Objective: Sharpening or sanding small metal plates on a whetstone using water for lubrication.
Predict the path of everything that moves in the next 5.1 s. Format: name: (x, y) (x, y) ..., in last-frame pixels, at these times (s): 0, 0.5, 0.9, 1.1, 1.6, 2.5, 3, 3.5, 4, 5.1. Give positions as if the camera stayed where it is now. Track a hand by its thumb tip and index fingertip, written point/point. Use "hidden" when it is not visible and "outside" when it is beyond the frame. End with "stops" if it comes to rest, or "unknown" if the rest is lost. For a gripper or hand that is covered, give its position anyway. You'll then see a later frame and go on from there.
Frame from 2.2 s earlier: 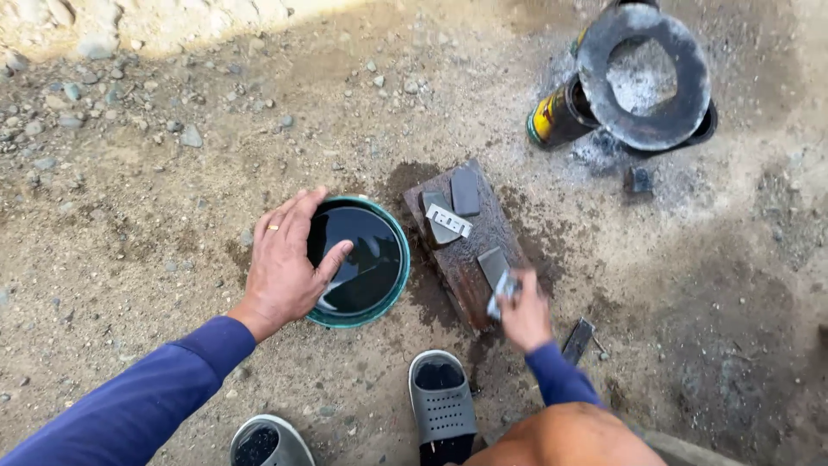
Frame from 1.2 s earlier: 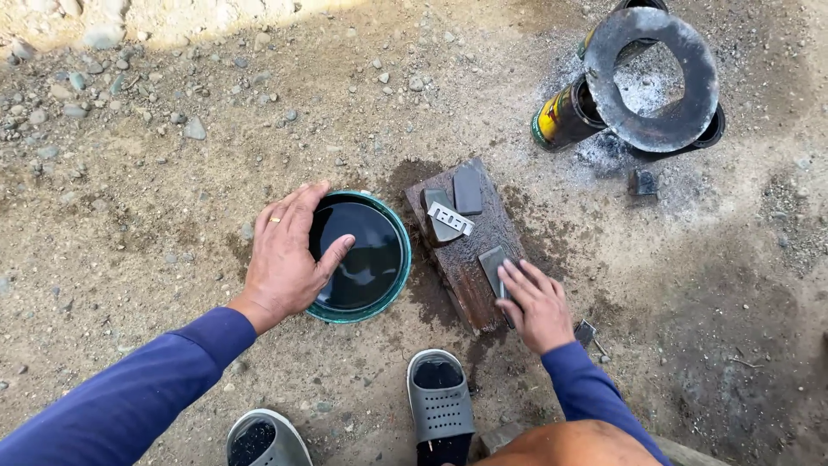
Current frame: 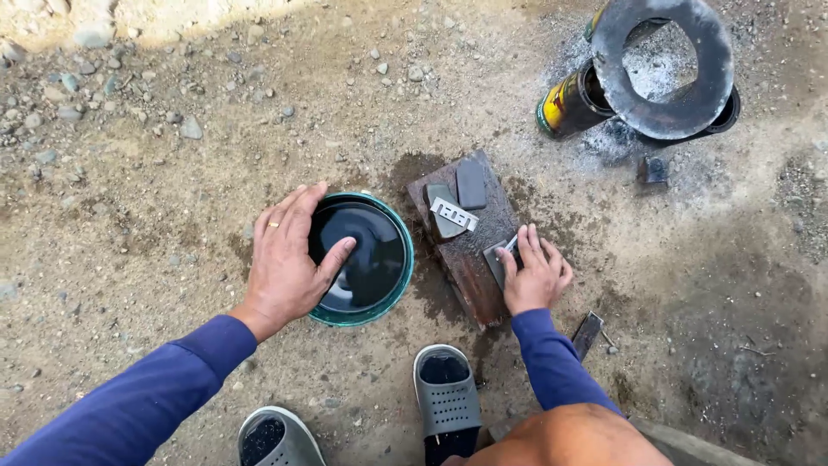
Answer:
small slotted metal blade plate: (510, 246) (506, 298) (509, 300) (510, 301) (513, 304) (500, 278) hidden hidden hidden hidden
left hand: (350, 244)/(320, 185) (349, 245)/(319, 184) (351, 247)/(322, 187) (351, 247)/(322, 188) (348, 249)/(320, 188) (360, 243)/(364, 265) (510, 252)/(504, 232) (343, 206)/(323, 163) (334, 204)/(313, 168) (335, 203)/(316, 172)
right hand: (501, 250)/(523, 228) (501, 301)/(512, 271) (509, 310)/(508, 280) (502, 272)/(495, 246) (511, 303)/(513, 273) (496, 291)/(501, 262) (511, 299)/(518, 270) (506, 286)/(501, 260) (496, 260)/(490, 235) (497, 265)/(492, 241)

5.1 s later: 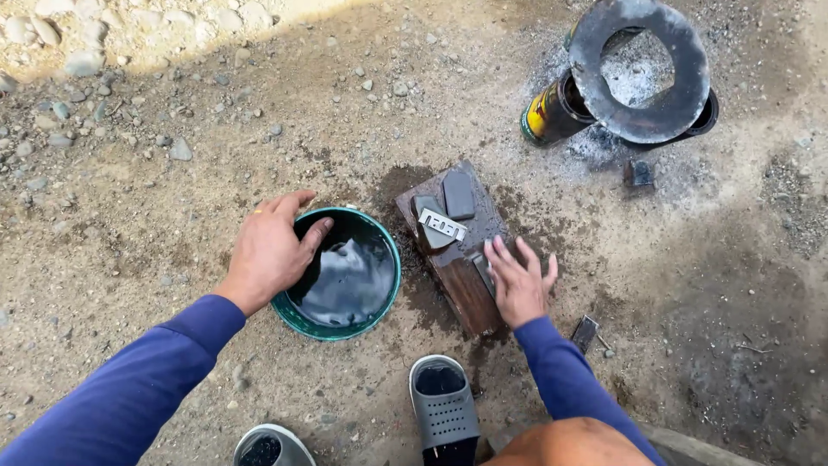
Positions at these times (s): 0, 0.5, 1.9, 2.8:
small slotted metal blade plate: hidden hidden (540, 289) (511, 286)
right hand: (493, 275)/(487, 251) (494, 278)/(491, 253) (555, 284)/(558, 273) (508, 296)/(522, 273)

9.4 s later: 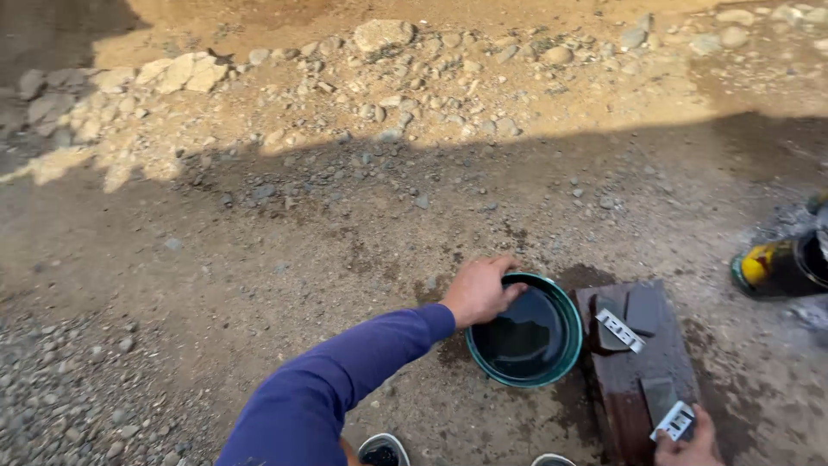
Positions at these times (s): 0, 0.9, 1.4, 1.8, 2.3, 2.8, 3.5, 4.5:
small slotted metal blade plate: (673, 423) (663, 435) (673, 419) (676, 440) (683, 442) (695, 398) (673, 430) (686, 403)
right hand: (663, 448)/(698, 421) (656, 450)/(694, 417) (661, 445)/(702, 413) (666, 452)/(709, 423) (677, 449)/(724, 424) (687, 423)/(736, 403) (664, 449)/(703, 423) (678, 415)/(723, 401)

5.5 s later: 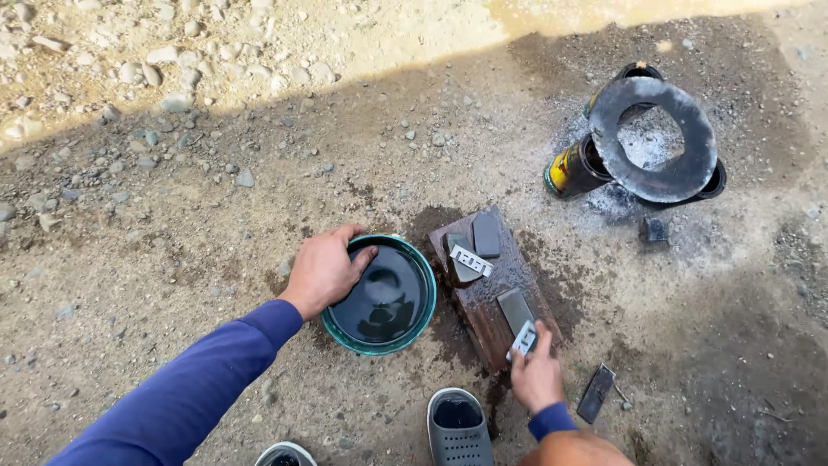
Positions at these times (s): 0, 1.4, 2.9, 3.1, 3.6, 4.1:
small slotted metal blade plate: (521, 342) (517, 335) (524, 288) (530, 333) (524, 307) (518, 294)
right hand: (517, 343)/(542, 313) (514, 344)/(533, 313) (521, 306)/(543, 281) (525, 329)/(549, 302) (521, 322)/(544, 294) (517, 314)/(537, 282)

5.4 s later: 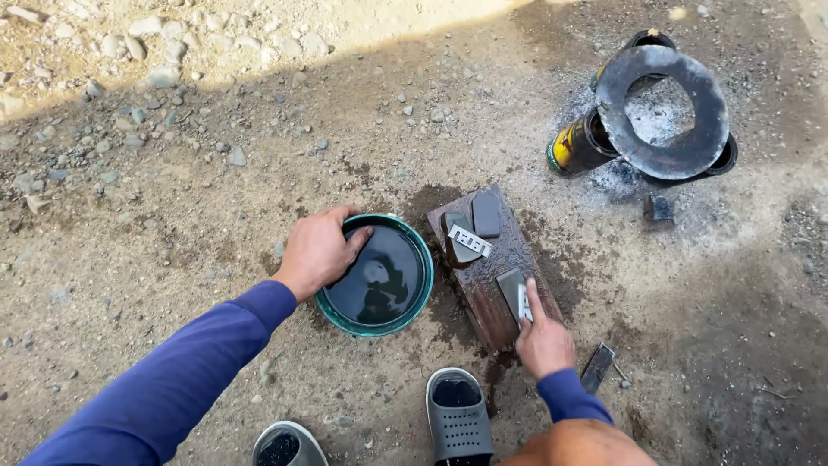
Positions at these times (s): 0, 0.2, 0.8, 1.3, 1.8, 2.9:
small slotted metal blade plate: (524, 304) (522, 292) (524, 277) (525, 294) stops
right hand: (522, 313)/(533, 272) (523, 311)/(536, 272) (523, 291)/(544, 256) (521, 301)/(547, 279) (525, 294)/(545, 277) (532, 306)/(533, 299)

